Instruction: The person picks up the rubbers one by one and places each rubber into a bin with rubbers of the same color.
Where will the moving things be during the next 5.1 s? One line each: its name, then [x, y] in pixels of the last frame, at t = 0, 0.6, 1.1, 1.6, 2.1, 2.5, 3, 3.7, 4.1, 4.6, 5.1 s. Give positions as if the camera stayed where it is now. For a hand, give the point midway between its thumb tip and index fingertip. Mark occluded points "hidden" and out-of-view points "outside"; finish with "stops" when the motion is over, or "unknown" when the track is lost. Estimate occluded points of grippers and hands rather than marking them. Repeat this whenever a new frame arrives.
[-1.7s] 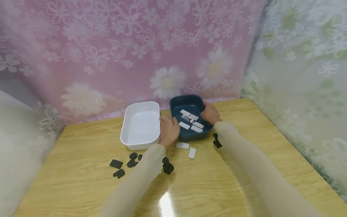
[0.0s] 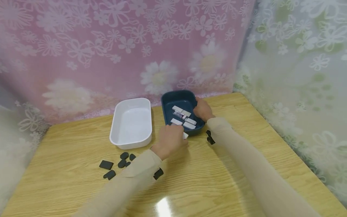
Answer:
white rectangular eraser: [185, 136] hidden hidden hidden hidden hidden [169, 116] stops
white rectangular eraser: [176, 143] [176, 143] [176, 143] [176, 143] [176, 143] [176, 143] [176, 143] [181, 144] [182, 145] [181, 141] [178, 115]
left hand: [186, 139] [176, 108] [176, 111] [177, 112] [178, 110] [175, 110] [183, 134] [183, 143] [184, 144] [185, 142] [182, 116]

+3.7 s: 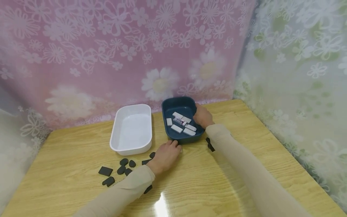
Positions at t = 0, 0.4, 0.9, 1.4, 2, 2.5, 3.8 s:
white rectangular eraser: [181, 151] [181, 151] [180, 147] [177, 121] [182, 122] [183, 123] [176, 122]
left hand: [183, 150] [183, 150] [184, 148] [181, 122] [183, 122] [183, 124] [154, 106]
right hand: [200, 110] [200, 109] [200, 109] [200, 109] [200, 109] [200, 109] [200, 97]

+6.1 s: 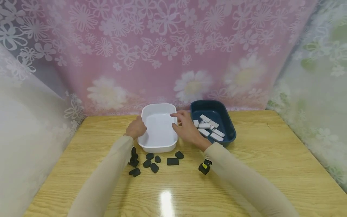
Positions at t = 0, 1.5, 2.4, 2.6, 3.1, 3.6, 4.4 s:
black teardrop eraser: [179, 155] [179, 156] [165, 127] [159, 124] [157, 123] [159, 126] [160, 127]
right hand: [175, 119] [182, 157] [168, 129] [162, 125] [160, 124] [162, 128] [164, 129]

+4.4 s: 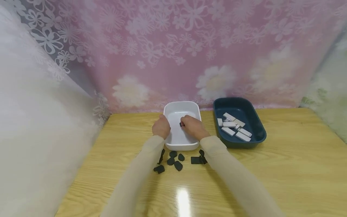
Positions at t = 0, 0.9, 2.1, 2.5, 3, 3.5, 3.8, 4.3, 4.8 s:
black rectangular eraser: [196, 160] [196, 160] [197, 161] [196, 161] [195, 154] [189, 135] [186, 125] [179, 119] [178, 122]
right hand: [186, 127] [186, 127] [198, 162] [199, 162] [199, 156] [193, 138] [189, 128] [182, 121] [181, 125]

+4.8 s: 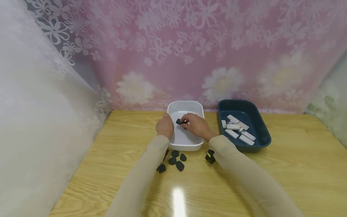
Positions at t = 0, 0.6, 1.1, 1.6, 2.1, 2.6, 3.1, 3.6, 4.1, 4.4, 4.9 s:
black rectangular eraser: [181, 122] [180, 131] stops
black rectangular eraser: hidden hidden hidden hidden [159, 159] [159, 159] [158, 159] [159, 158] [160, 142] [169, 128] [180, 119]
left hand: [172, 120] [172, 120] [172, 120] [171, 121] [171, 117] [162, 145] [164, 161] [164, 159] [165, 146] [174, 131] [184, 121]
right hand: [184, 124] [184, 133] [194, 110] [205, 116] [205, 118] stops

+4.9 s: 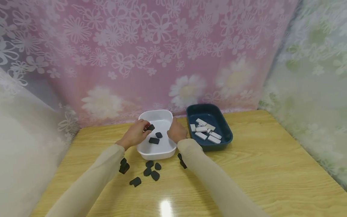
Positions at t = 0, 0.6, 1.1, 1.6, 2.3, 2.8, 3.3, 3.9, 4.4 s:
left hand: [155, 129] [156, 129] [155, 131] [155, 134] [155, 127] [135, 136] [143, 171] [143, 181] [142, 176]

